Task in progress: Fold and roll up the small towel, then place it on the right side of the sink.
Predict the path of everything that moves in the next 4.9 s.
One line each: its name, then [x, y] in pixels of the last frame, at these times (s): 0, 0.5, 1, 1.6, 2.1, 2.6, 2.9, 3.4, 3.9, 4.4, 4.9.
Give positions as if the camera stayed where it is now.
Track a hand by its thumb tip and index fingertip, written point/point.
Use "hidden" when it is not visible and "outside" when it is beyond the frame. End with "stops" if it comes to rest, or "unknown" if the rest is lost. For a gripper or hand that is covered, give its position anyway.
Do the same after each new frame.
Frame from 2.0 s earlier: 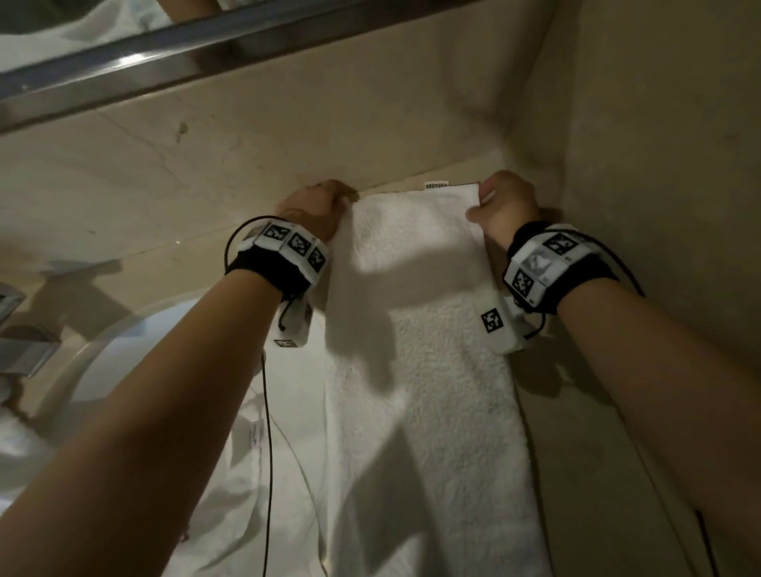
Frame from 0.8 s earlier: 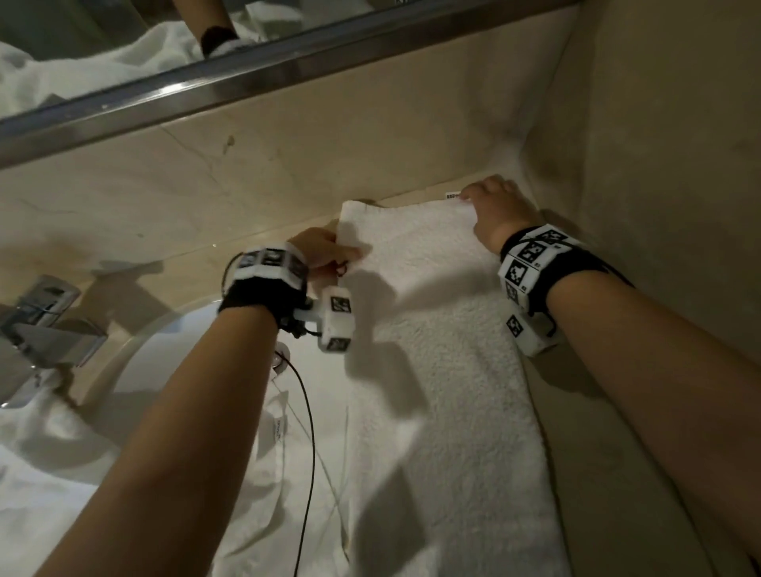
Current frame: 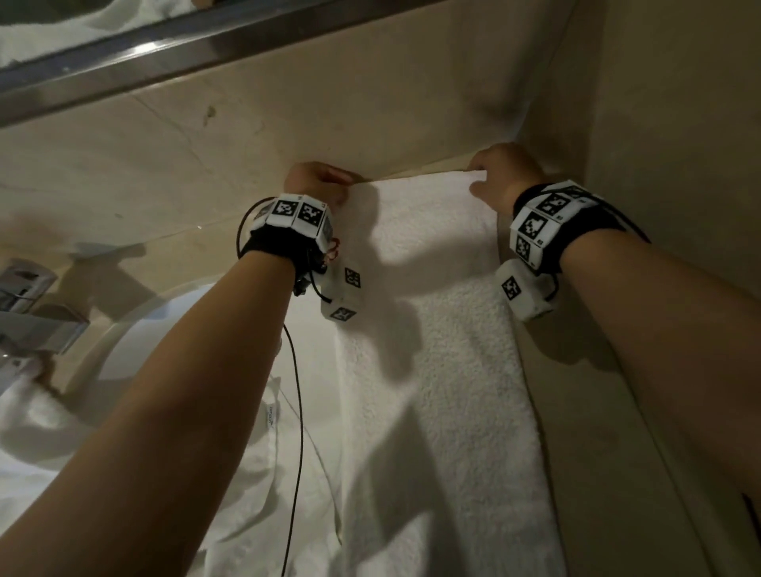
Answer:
small white towel: [438, 375] [442, 398] [441, 401] [446, 431] [450, 436] [452, 438] [449, 439] [447, 427] [446, 423] [448, 438] [449, 446]
left hand: [340, 195]/[354, 183] [344, 233]/[360, 228] [344, 227]/[350, 211] [328, 285]/[328, 283] [339, 272]/[346, 270] [352, 265]/[355, 256] [355, 260]/[362, 233] [377, 228]/[372, 222] [364, 237]/[368, 223] [351, 277]/[354, 283] [363, 266]/[369, 262]
right hand: [476, 180]/[468, 170] [507, 236]/[500, 227] [483, 208]/[476, 191] [511, 273]/[507, 271] [488, 233]/[485, 238] [477, 241]/[478, 231] [491, 243]/[484, 236] [527, 291]/[505, 273] [489, 230]/[480, 214] [491, 241]/[481, 233] [502, 262]/[490, 256]

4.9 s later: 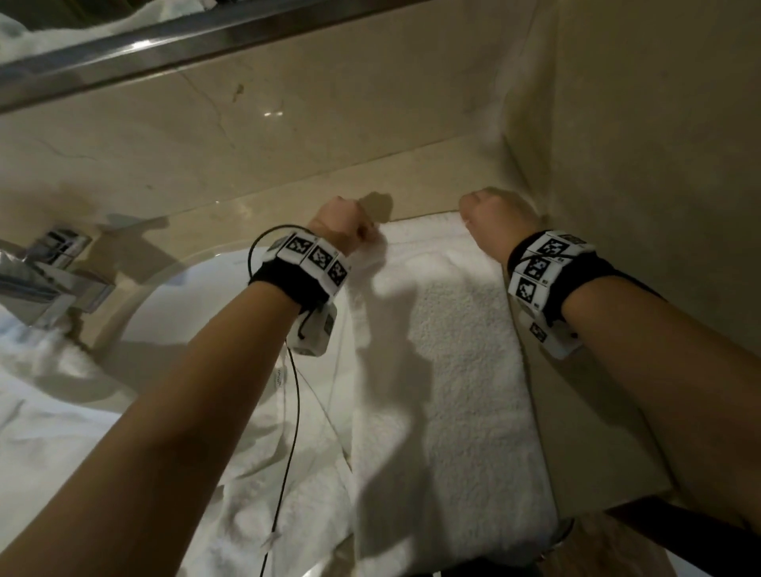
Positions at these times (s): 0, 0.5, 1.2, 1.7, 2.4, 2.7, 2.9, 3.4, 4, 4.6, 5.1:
small white towel: [444, 387] [441, 385] [442, 372] [442, 372] [446, 389] [446, 390] [446, 386] [452, 382] [455, 384] [453, 389] [453, 400]
left hand: [365, 229]/[370, 228] [370, 237]/[368, 208] [372, 223]/[370, 200] [362, 224]/[358, 192] [366, 251]/[353, 249] [369, 250]/[365, 223] [369, 256]/[372, 226] [385, 247]/[387, 216] [373, 246]/[375, 219] [373, 261]/[371, 231] [369, 273]/[369, 270]
right hand: [485, 224]/[475, 220] [474, 224]/[473, 208] [491, 198]/[483, 195] [478, 208]/[476, 191] [480, 238]/[484, 227] [486, 233]/[479, 218] [487, 244]/[485, 225] [503, 217]/[495, 217] [502, 227]/[501, 223] [501, 247]/[503, 220] [519, 258]/[518, 265]

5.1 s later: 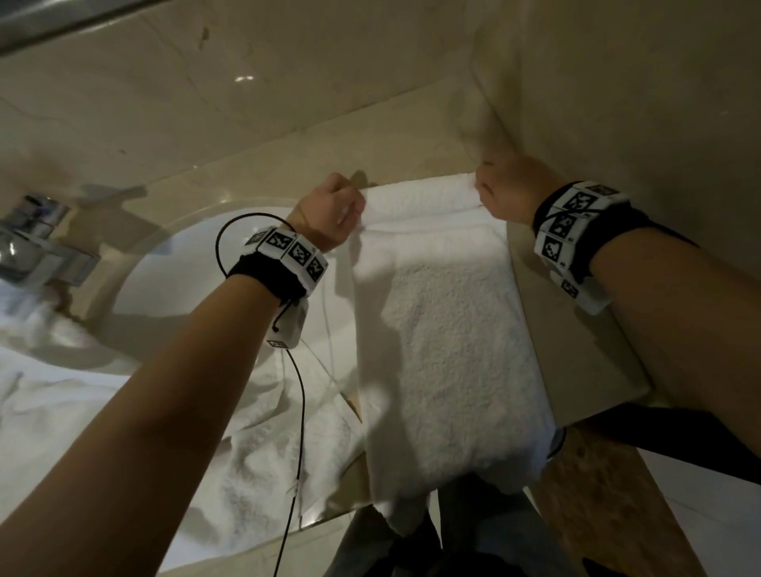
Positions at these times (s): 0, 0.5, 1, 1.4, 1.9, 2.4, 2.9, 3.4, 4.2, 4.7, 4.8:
small white towel: [445, 335] [445, 338] [442, 327] [444, 337] [446, 349] [448, 356] [448, 362] [446, 363] [435, 286] stops
left hand: [354, 219]/[354, 218] [360, 219]/[361, 196] [368, 201]/[359, 170] [371, 222]/[370, 198] [363, 252]/[364, 221] [349, 248]/[350, 234] [367, 271]/[357, 249] [367, 274]/[358, 239] [359, 189]/[348, 153] [369, 198]/[357, 170] [369, 205]/[358, 170]
right hand: [499, 192]/[498, 201] [479, 194]/[468, 157] [485, 178]/[487, 154] [492, 197]/[488, 182] [489, 218]/[477, 185] [512, 231]/[495, 220] [517, 258]/[504, 252] [500, 248]/[494, 220] [475, 164]/[475, 132] [484, 161]/[477, 149] [487, 159]/[480, 153]

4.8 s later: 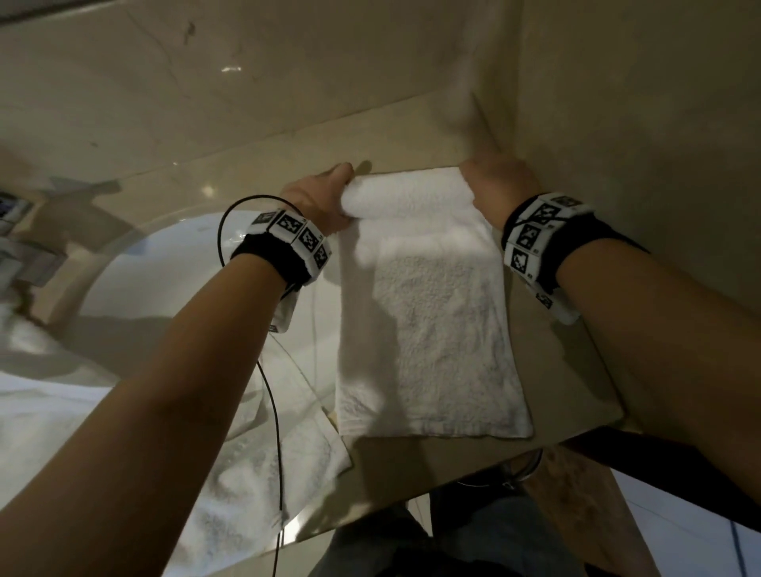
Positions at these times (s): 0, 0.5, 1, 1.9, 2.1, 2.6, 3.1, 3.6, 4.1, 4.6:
small white towel: [426, 300] [430, 309] [429, 320] [429, 335] [424, 343] [424, 357] [426, 362] [425, 359] [424, 350] [422, 287]
left hand: [358, 217]/[348, 180] [364, 217]/[363, 195] [361, 235]/[366, 225] [373, 273]/[380, 220] [367, 267]/[380, 226] [357, 295]/[376, 253] [364, 279]/[372, 276] [361, 294]/[352, 267] [375, 277]/[343, 267] [375, 213]/[360, 219]
right hand: [480, 179]/[473, 171] [490, 195]/[481, 186] [478, 229]/[478, 203] [501, 259]/[485, 244] [498, 281]/[488, 255] [490, 286]/[481, 266] [505, 296]/[487, 282] [487, 299]/[487, 281] [492, 287]/[494, 295] [498, 248]/[498, 246]

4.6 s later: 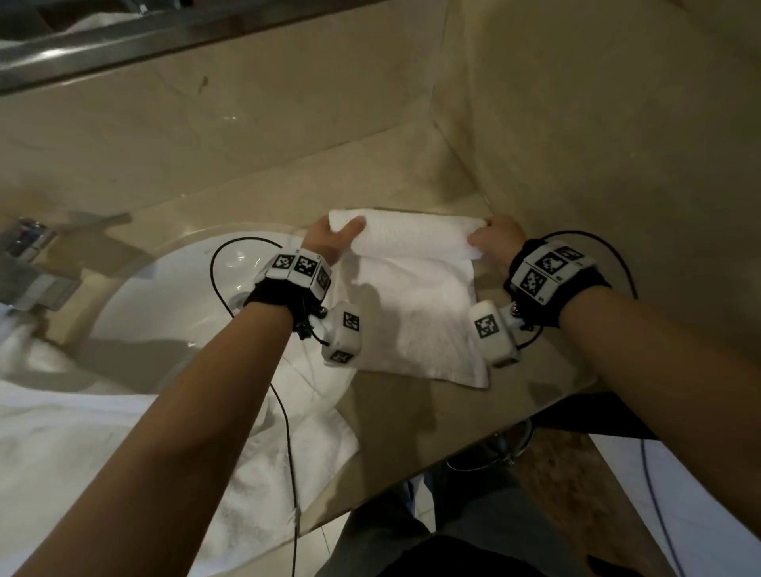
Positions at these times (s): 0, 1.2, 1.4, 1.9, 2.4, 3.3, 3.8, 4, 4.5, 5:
small white towel: [410, 283] [395, 283] [395, 287] [395, 289] [426, 272] [433, 284] [440, 293] [440, 295] [436, 299] [431, 305]
left hand: [364, 220]/[350, 229] [357, 225]/[328, 217] [350, 245]/[328, 216] [345, 257]/[328, 221] [380, 257]/[369, 210] [385, 267]/[380, 250] [383, 292]/[390, 248] [385, 298]/[402, 250] [380, 303]/[379, 254] [370, 291]/[379, 243]
right hand: [471, 243]/[471, 243] [449, 249]/[448, 219] [448, 262]/[440, 231] [437, 261]/[444, 244] [466, 234]/[461, 210] [489, 287]/[480, 259] [497, 275]/[475, 229] [495, 277]/[480, 244] [485, 298]/[489, 259] [471, 321]/[488, 278]

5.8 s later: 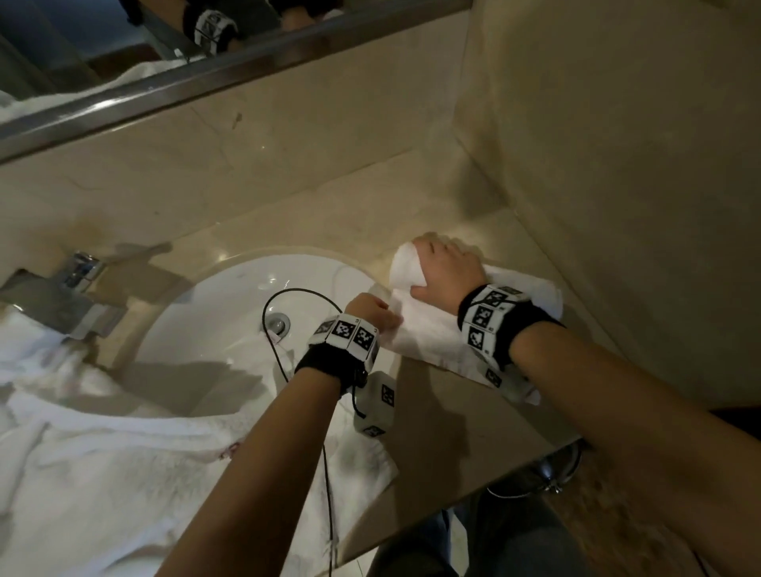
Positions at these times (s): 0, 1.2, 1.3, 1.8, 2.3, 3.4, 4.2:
small white towel: [452, 319] [459, 312] [458, 317] [459, 325] [461, 327] [461, 331] [465, 344]
left hand: [399, 318]/[391, 325] [395, 272]/[394, 255] [392, 283]/[392, 262] [379, 311]/[384, 278] [382, 308]/[398, 270] [395, 304]/[400, 269] [411, 345]/[403, 298]
right hand: [409, 288]/[415, 240] [503, 294]/[517, 269] [502, 302]/[520, 269] [517, 329]/[533, 300] [553, 322]/[550, 332] [530, 337]/[527, 319] [528, 397]/[542, 377]

